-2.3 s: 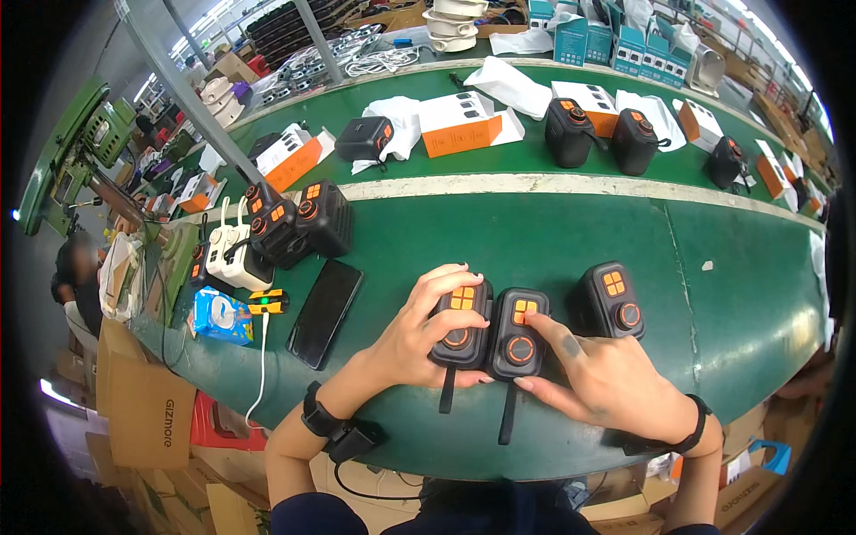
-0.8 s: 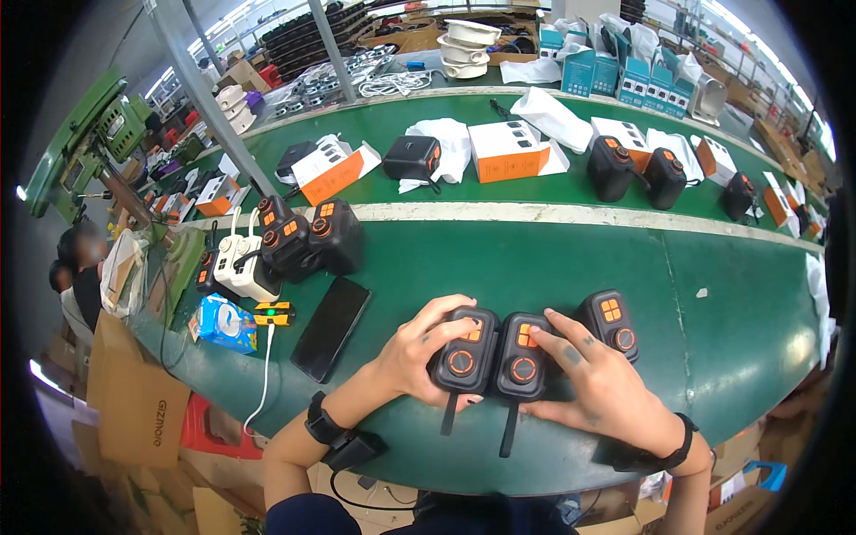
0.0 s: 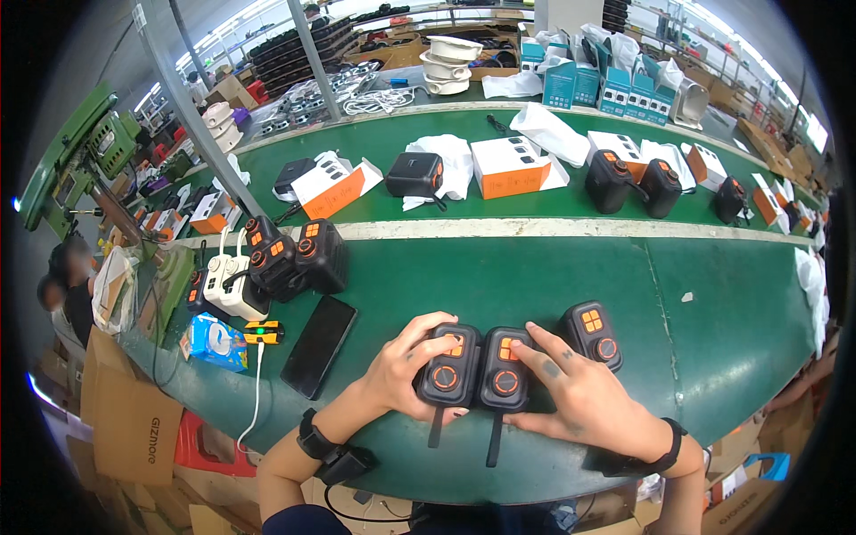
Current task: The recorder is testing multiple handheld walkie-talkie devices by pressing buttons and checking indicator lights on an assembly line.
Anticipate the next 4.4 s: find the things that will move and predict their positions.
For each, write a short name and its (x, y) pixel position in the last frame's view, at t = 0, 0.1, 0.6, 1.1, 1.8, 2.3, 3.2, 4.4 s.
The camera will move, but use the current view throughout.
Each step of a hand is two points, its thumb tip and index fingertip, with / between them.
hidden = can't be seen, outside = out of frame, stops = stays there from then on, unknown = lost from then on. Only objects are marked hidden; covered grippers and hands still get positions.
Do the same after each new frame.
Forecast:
black speaker with orange buttons: (448, 365) (449, 366) (431, 362) (379, 359) (351, 355) (333, 353) (304, 347) (278, 339)
black speaker with orange buttons: (506, 369) (506, 369) (488, 368) (434, 368) (402, 364) (382, 362) (349, 357) (302, 347)
black speaker with orange buttons: (590, 336) (590, 336) (590, 336) (590, 336) (590, 336) (590, 336) (590, 336) (402, 337)
left hand: (466, 408)/(460, 341) (464, 408)/(459, 342) (444, 405)/(439, 340) (396, 401)/(386, 339) (369, 397)/(354, 332) (351, 396)/(328, 328) (321, 391)/(302, 336) (293, 380)/(276, 327)
right hand: (514, 419)/(525, 345) (512, 420)/(524, 345) (494, 418)/(503, 343) (437, 417)/(446, 345) (404, 413)/(411, 341) (380, 409)/(378, 337) (344, 401)/(348, 347) (369, 363)/(375, 316)

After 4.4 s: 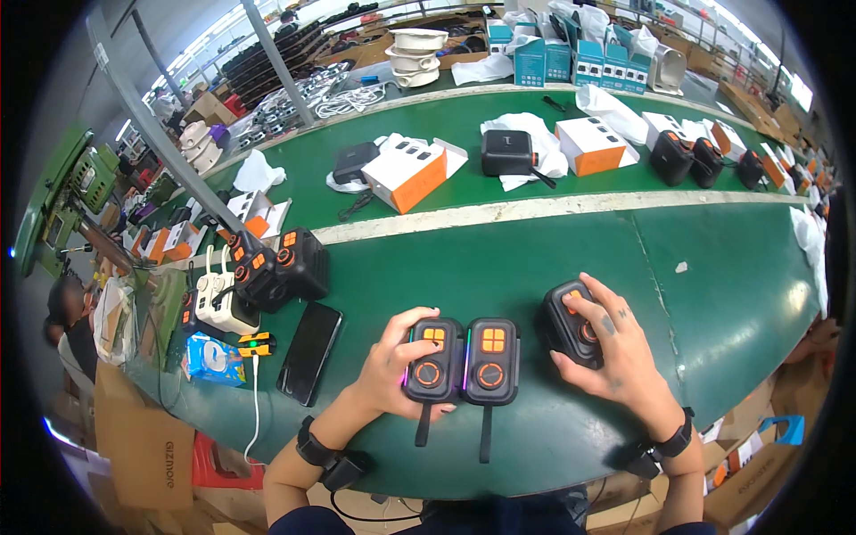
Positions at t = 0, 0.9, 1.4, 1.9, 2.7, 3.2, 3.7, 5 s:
black speaker with orange buttons: (432, 361) (399, 347) (384, 351) hidden hidden hidden hidden hidden
black speaker with orange buttons: (491, 361) (491, 361) (433, 363) (419, 361) (386, 361) hidden hidden hidden
black speaker with orange buttons: (574, 322) (550, 327) (521, 335) (488, 362) (456, 367) (439, 367) (415, 367) (366, 366)
left hand: (452, 408)/(439, 345) (435, 415)/(449, 379) (417, 419)/(460, 379) (407, 406)/(434, 354) (375, 403)/(384, 341) unknown
right hand: (561, 358)/(575, 302) (531, 361)/(550, 307) (498, 378)/(517, 312) (468, 414)/(478, 331) (444, 418)/(442, 338) (427, 418)/(425, 339) (410, 415)/(406, 338) (376, 410)/(370, 337)

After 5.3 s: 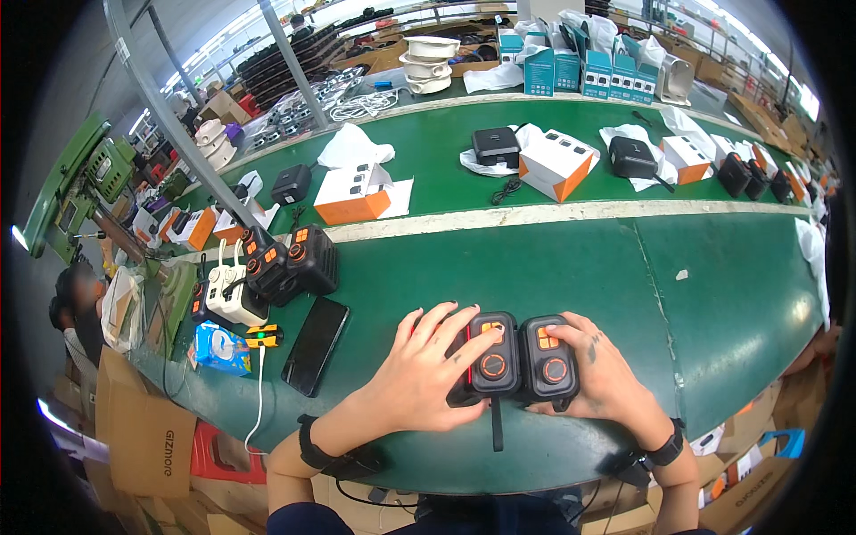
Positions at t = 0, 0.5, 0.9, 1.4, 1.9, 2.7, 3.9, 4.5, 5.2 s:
black speaker with orange buttons: hidden hidden hidden hidden (405, 235) (359, 170) (413, 192) stops
black speaker with orange buttons: (492, 354) (478, 294) (491, 227) (496, 226) (461, 209) (527, 179) stops
black speaker with orange buttons: (548, 358) (523, 289) (532, 213) (511, 175) stops
black speaker with orange buttons: (292, 185) (292, 185) (292, 185) (292, 185) (292, 185) (292, 185) (292, 185) (336, 174) (332, 170)
left hand: (477, 401)/(498, 333) (475, 336)/(480, 262) (496, 249)/(486, 188) (496, 252)/(498, 194) (437, 235)/(438, 169) (395, 190)/(386, 163) (344, 189)/(331, 180) (356, 170)/(324, 172) (344, 164)/(353, 178)
right hand: (537, 409)/(552, 327) (518, 337)/(538, 241) (522, 248)/(550, 180) (517, 214)/(541, 205) (460, 251)/(480, 198) (451, 225)/(451, 207) (442, 231)/(442, 228) (446, 234)/(445, 232) (452, 230)/(452, 229)

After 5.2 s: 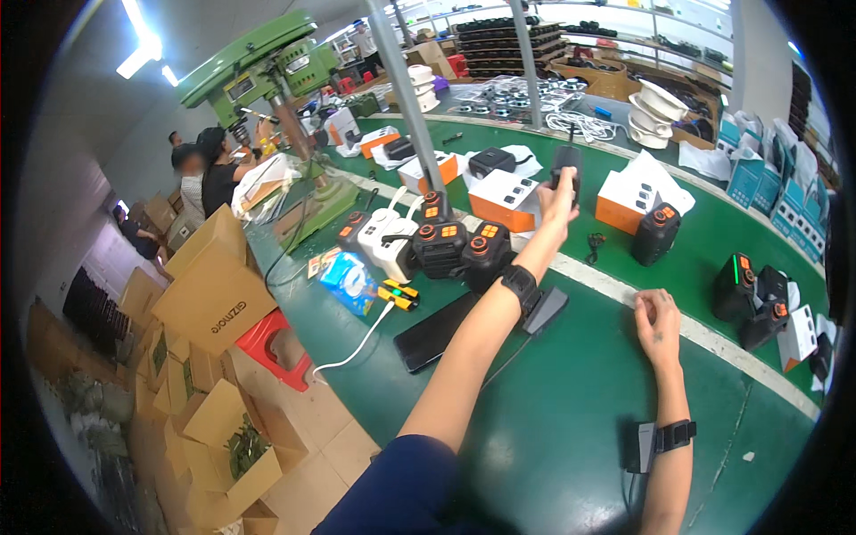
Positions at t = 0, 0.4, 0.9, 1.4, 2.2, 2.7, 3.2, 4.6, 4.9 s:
black speaker with orange buttons: (734, 286) (734, 286) (734, 286) (734, 286) (734, 286) (734, 286) (734, 286) (784, 324) (784, 326)
black speaker with orange buttons: (566, 169) (632, 313) (624, 330) (646, 345) (661, 393) (620, 316) stops
left hand: (571, 168)/(568, 186) (631, 337)/(623, 273) (629, 350)/(630, 286) (639, 374)/(645, 338) (640, 414)/(678, 385) (628, 414)/(652, 385) (623, 404)/(652, 384) (612, 410)/(635, 394) (613, 409)/(633, 396)
right hand: (642, 302)/(642, 300) (660, 290)/(665, 261) (657, 292)/(636, 295) (695, 280)/(675, 287) (639, 313)/(631, 317) (616, 357)/(611, 357) (735, 288)/(741, 276) (780, 326)/(795, 302) (781, 329)/(797, 305)

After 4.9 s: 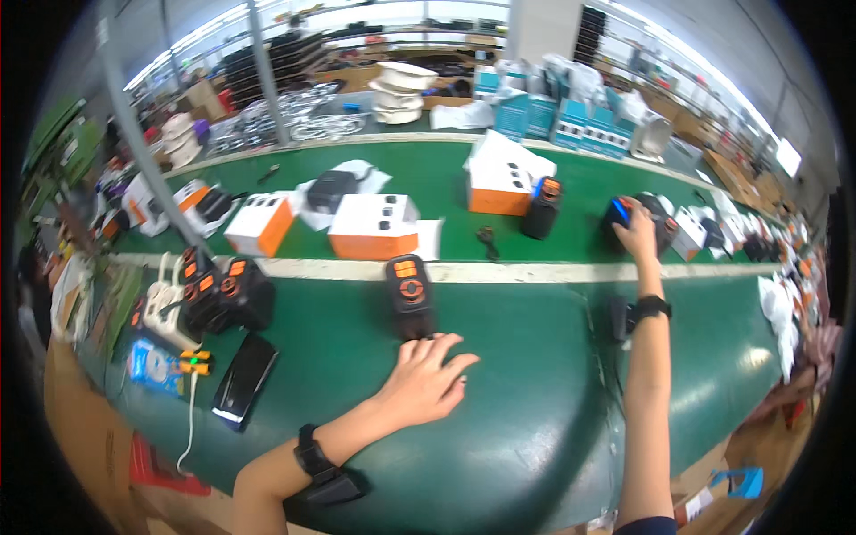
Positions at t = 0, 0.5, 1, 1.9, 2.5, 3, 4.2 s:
black speaker with orange buttons: (618, 221) (643, 250) stops
black speaker with orange buttons: (409, 294) (409, 294) (416, 301) (430, 337) (433, 378) (425, 396) (392, 402)
black speaker with orange buttons: (330, 190) (330, 190) (361, 190) (354, 299) (383, 380) (381, 393) (356, 402)
left hand: (458, 382)/(471, 360) (373, 200)/(367, 185) (381, 197)/(357, 169) (380, 325)/(345, 270) (402, 413)/(393, 363) (371, 417)/(383, 373) (356, 382)/(359, 366)
right hand: (617, 225)/(626, 198) (471, 315)/(481, 241) (409, 348)/(433, 284) (468, 353)/(433, 300) (445, 381)/(437, 330) (423, 414)/(430, 346) (401, 420)/(397, 355)

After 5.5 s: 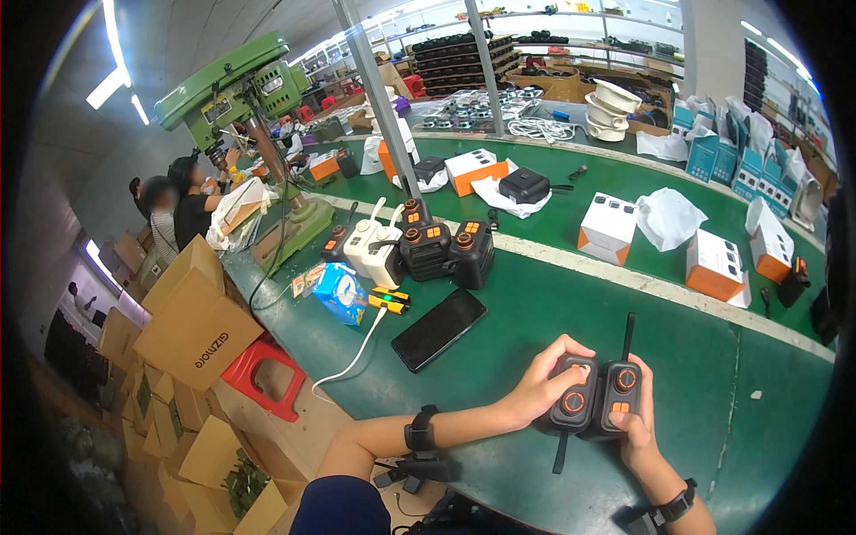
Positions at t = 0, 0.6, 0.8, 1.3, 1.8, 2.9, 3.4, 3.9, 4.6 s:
black speaker with orange buttons: (619, 397) (612, 395) (608, 394) (603, 389) (590, 381) (580, 375) stops
black speaker with orange buttons: (572, 393) (564, 390) (561, 388) (554, 383) (536, 372) (534, 364) stops
left hand: (583, 372)/(590, 357) (577, 370)/(584, 356) (573, 368)/(580, 354) (564, 361)/(569, 349) (546, 346)/(568, 336) (210, 423)/(172, 396) unknown
right hand: (617, 417)/(627, 354) (611, 416)/(622, 353) (607, 414)/(618, 354) (599, 407)/(613, 347) (586, 396)/(605, 340) (608, 353)/(627, 305) unknown

